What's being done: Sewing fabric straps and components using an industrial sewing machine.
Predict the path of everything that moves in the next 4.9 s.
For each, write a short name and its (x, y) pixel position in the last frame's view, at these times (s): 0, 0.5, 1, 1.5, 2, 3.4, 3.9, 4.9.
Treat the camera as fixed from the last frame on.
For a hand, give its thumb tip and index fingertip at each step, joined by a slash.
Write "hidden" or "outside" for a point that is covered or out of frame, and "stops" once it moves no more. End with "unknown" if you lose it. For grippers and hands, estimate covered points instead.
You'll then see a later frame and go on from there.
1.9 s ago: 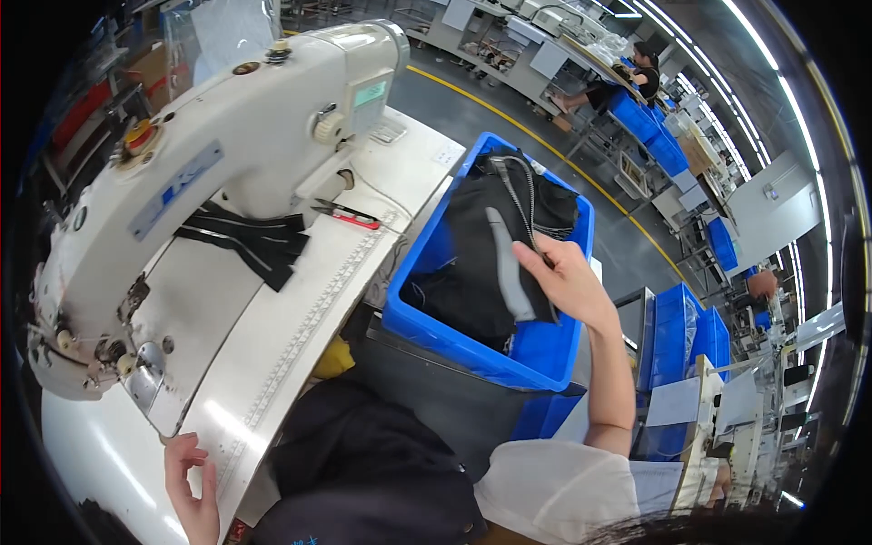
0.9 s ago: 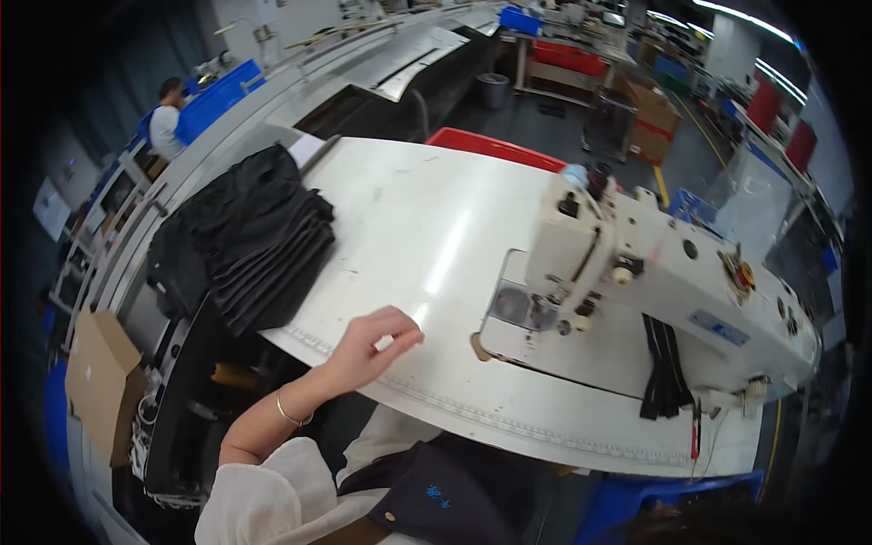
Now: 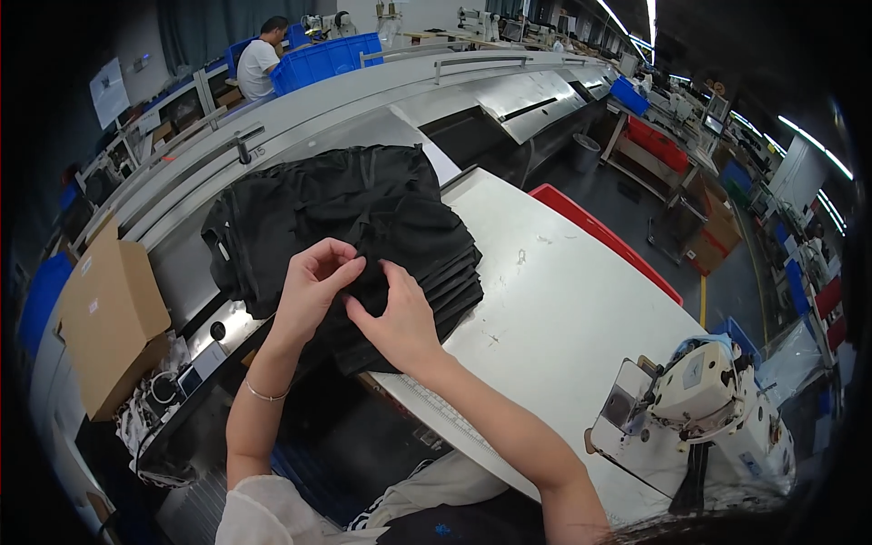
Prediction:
black fabric pouch with white label: (375, 238) (577, 246) (637, 304) (573, 401) (543, 392) (602, 421) stops
black zipper strip: hidden hidden hidden hidden hidden hidden (667, 498) (673, 521)
left hand: (359, 261)/(357, 263) (338, 290)/(366, 268) (396, 278)/(402, 274) (561, 422)/(566, 405) (594, 354)/(596, 350) (589, 345)/(596, 334) (629, 508)/(636, 503) (705, 419)/(697, 416)
right hand: (362, 290)/(382, 268) (648, 245)/(635, 234) (632, 336)/(634, 324) (467, 481)/(473, 453) (534, 423)/(542, 398) (669, 453)/(670, 453) (691, 423)/(698, 415) (706, 504)/(717, 491)

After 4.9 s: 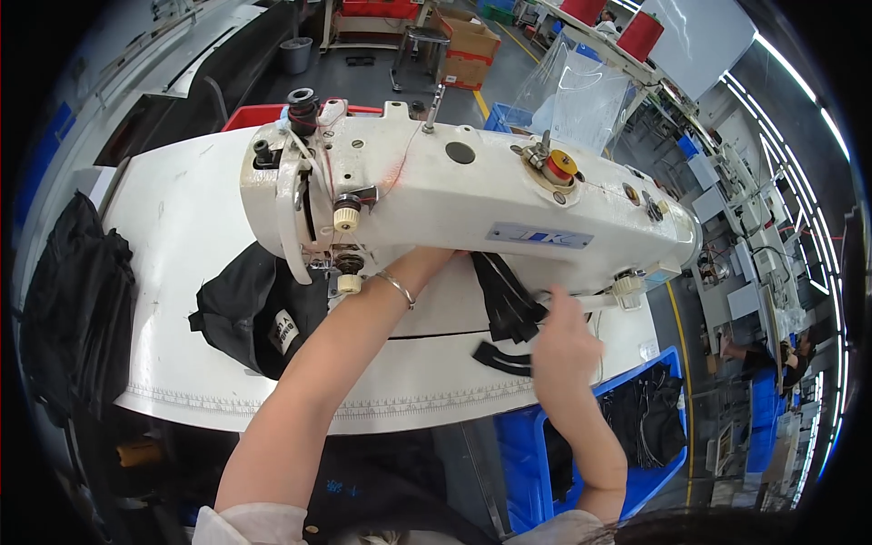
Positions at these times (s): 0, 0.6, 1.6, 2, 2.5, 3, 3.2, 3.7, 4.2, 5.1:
black fabric pouch with white label: (262, 313) (262, 313) (262, 313) (262, 313) (252, 305) (234, 272) (220, 272) (210, 263) (204, 265) (201, 265)
black zipper strip: (507, 360) (448, 448) (327, 433) (298, 474) (361, 424) (328, 378) (332, 381) (324, 376) (327, 388) (329, 394)
left hand: (475, 212)/(469, 213) (444, 425)/(438, 427) (178, 395)/(179, 384) (220, 472)/(215, 465) (322, 403)/(332, 364) (292, 321)/(295, 300) (298, 335)/(309, 311) (279, 341)/(297, 314) (286, 341)/(305, 323) (286, 348)/(299, 325)
right hand: (545, 313)/(547, 290) (454, 445)/(440, 404) (508, 415)/(497, 409) (385, 484)/(375, 463) (366, 424)/(359, 425) (353, 342)/(337, 324) (355, 351)/(341, 333) (329, 367)/(314, 341) (332, 385)/(317, 351) (354, 365)/(342, 346)

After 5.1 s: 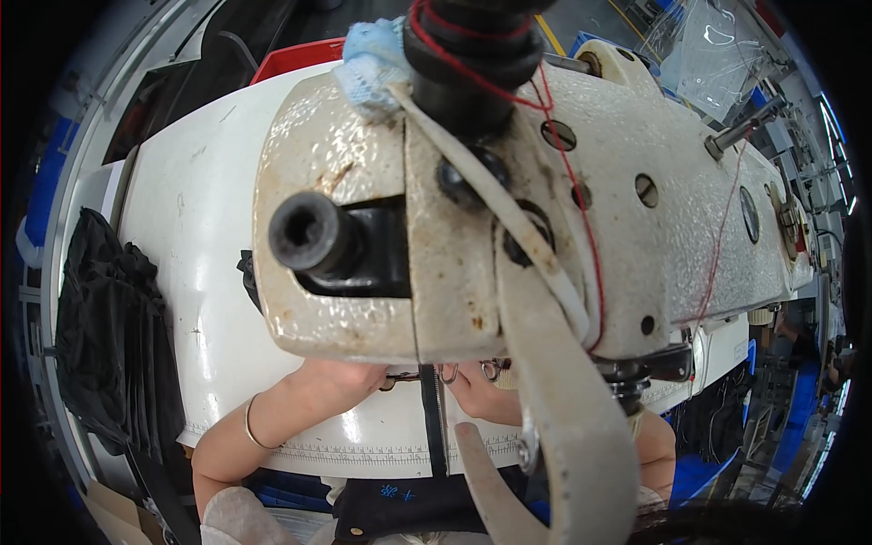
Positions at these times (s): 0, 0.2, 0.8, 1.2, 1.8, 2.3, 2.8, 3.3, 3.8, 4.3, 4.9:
black fabric pouch with white label: (248, 278) (248, 278) (256, 281) (260, 304) (270, 281) (279, 275) (294, 291) (265, 302) (294, 369) (303, 367) (325, 314)
black zipper strip: (432, 411) (433, 412) (436, 412) (434, 413) (435, 408) (438, 406) (436, 405) (435, 404) (430, 424) (438, 427) (436, 379)
left hand: (379, 366)/(396, 343) (378, 370)/(397, 345) (378, 369)/(403, 348) (394, 370)/(413, 345) (389, 353)/(411, 328) (390, 341)/(407, 319) (365, 368)/(373, 353) (379, 354)/(381, 331) (392, 397)/(410, 371) (402, 399)/(420, 374) (395, 401)/(401, 377)
right hand: (461, 373)/(446, 353) (447, 387)/(420, 368) (450, 392)/(424, 359) (454, 373)/(422, 357) (451, 367)/(427, 334) (476, 352)/(456, 334) (480, 349)/(453, 332) (463, 365)/(453, 357) (459, 403)/(445, 386) (457, 402)/(449, 394) (460, 413)/(432, 398)

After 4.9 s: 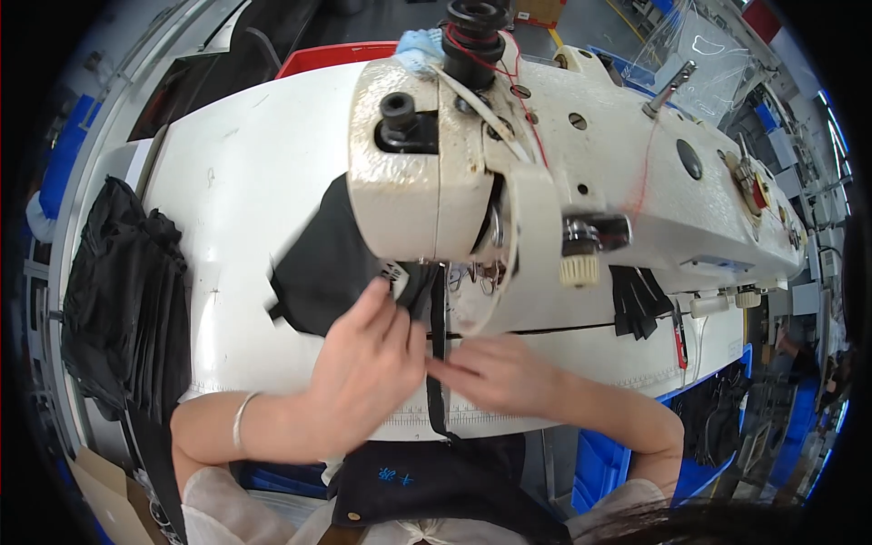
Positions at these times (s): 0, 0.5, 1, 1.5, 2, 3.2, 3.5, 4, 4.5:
black fabric pouch with white label: (341, 272) (359, 323) (337, 267) (374, 328) (324, 272) (371, 329) (371, 329) (371, 330) (421, 340)
left hand: (399, 359)/(406, 335) (378, 421)/(377, 401) (314, 246)/(324, 245) (399, 437)/(422, 414) (277, 254)/(290, 239) (414, 430)/(425, 412) (413, 430)/(424, 413) (409, 406)/(428, 380) (398, 324)/(419, 303)
right hand: (458, 383)/(432, 364) (447, 464)/(433, 415) (455, 447)/(444, 425) (457, 455)/(447, 432) (459, 453)/(447, 439) (456, 462)/(448, 440) (459, 462)/(446, 440) (461, 435)/(450, 407) (474, 330)/(450, 317)

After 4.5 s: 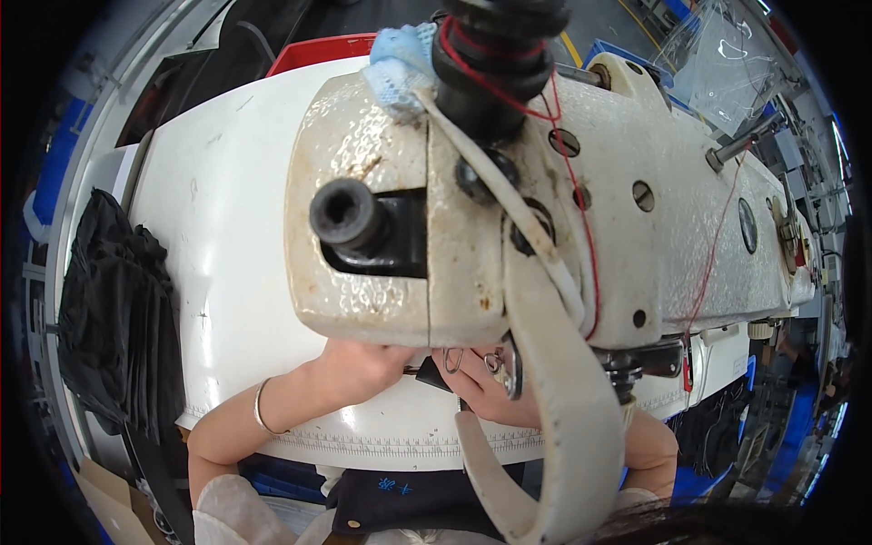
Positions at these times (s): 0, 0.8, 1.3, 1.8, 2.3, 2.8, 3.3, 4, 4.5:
black fabric pouch with white label: (420, 368) hidden hidden (409, 356) (401, 326) (336, 292) (263, 337) (254, 360) (270, 287)
black zipper strip: (439, 375) (435, 379) (448, 380) (463, 380) (471, 396) (420, 406) (406, 422) (409, 416) (398, 390)
left hand: (395, 350)/(418, 329) (381, 370)/(408, 342) (384, 364)/(407, 338) (386, 362)/(417, 338) (391, 332)/(409, 315) (389, 367)/(401, 347) (332, 372)/(332, 366) (382, 352)/(383, 319) (407, 253)/(410, 228)
right hand: (477, 356)/(451, 343) (473, 388)/(466, 378) (465, 388)/(458, 369) (456, 385)/(457, 344) (456, 351)/(441, 322) (449, 434)/(423, 409) (395, 377)/(402, 354) (416, 379)/(408, 362) (449, 344)/(427, 319)

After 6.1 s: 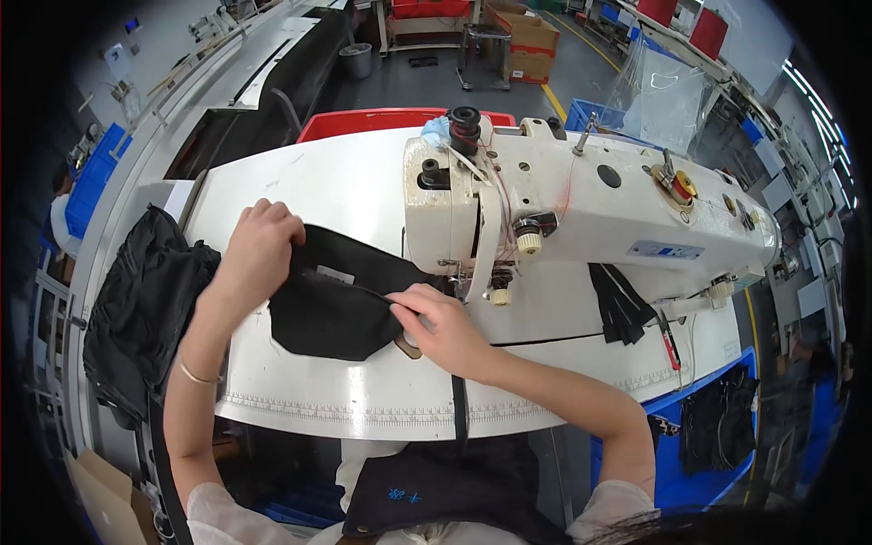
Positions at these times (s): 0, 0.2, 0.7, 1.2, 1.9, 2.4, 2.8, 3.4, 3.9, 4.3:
black fabric pouch with white label: (341, 293) (356, 298) (349, 288) (360, 274) (324, 279) (317, 287) (309, 305) (306, 329) (306, 333) (313, 330)
black zipper strip: (459, 395) (459, 395) (459, 395) (459, 395) (453, 372) (454, 370) hidden hidden hidden hidden
left hand: (290, 246)/(303, 240) (388, 318)/(386, 289) (365, 321)/(359, 301) (416, 323)/(411, 313) (403, 326)/(417, 309) (395, 339)/(413, 313) (411, 348)/(425, 323) (410, 357)/(425, 332) (417, 366)/(429, 343) (416, 352)/(430, 334)
right hand: (390, 309)/(389, 296) (402, 316)/(391, 303) (421, 314)/(409, 293) (402, 395)/(383, 356) (463, 342)/(441, 324) (460, 355)/(444, 336) (468, 369)/(458, 362) (473, 372)/(476, 368) (464, 382)/(467, 378) (479, 370)/(478, 364)

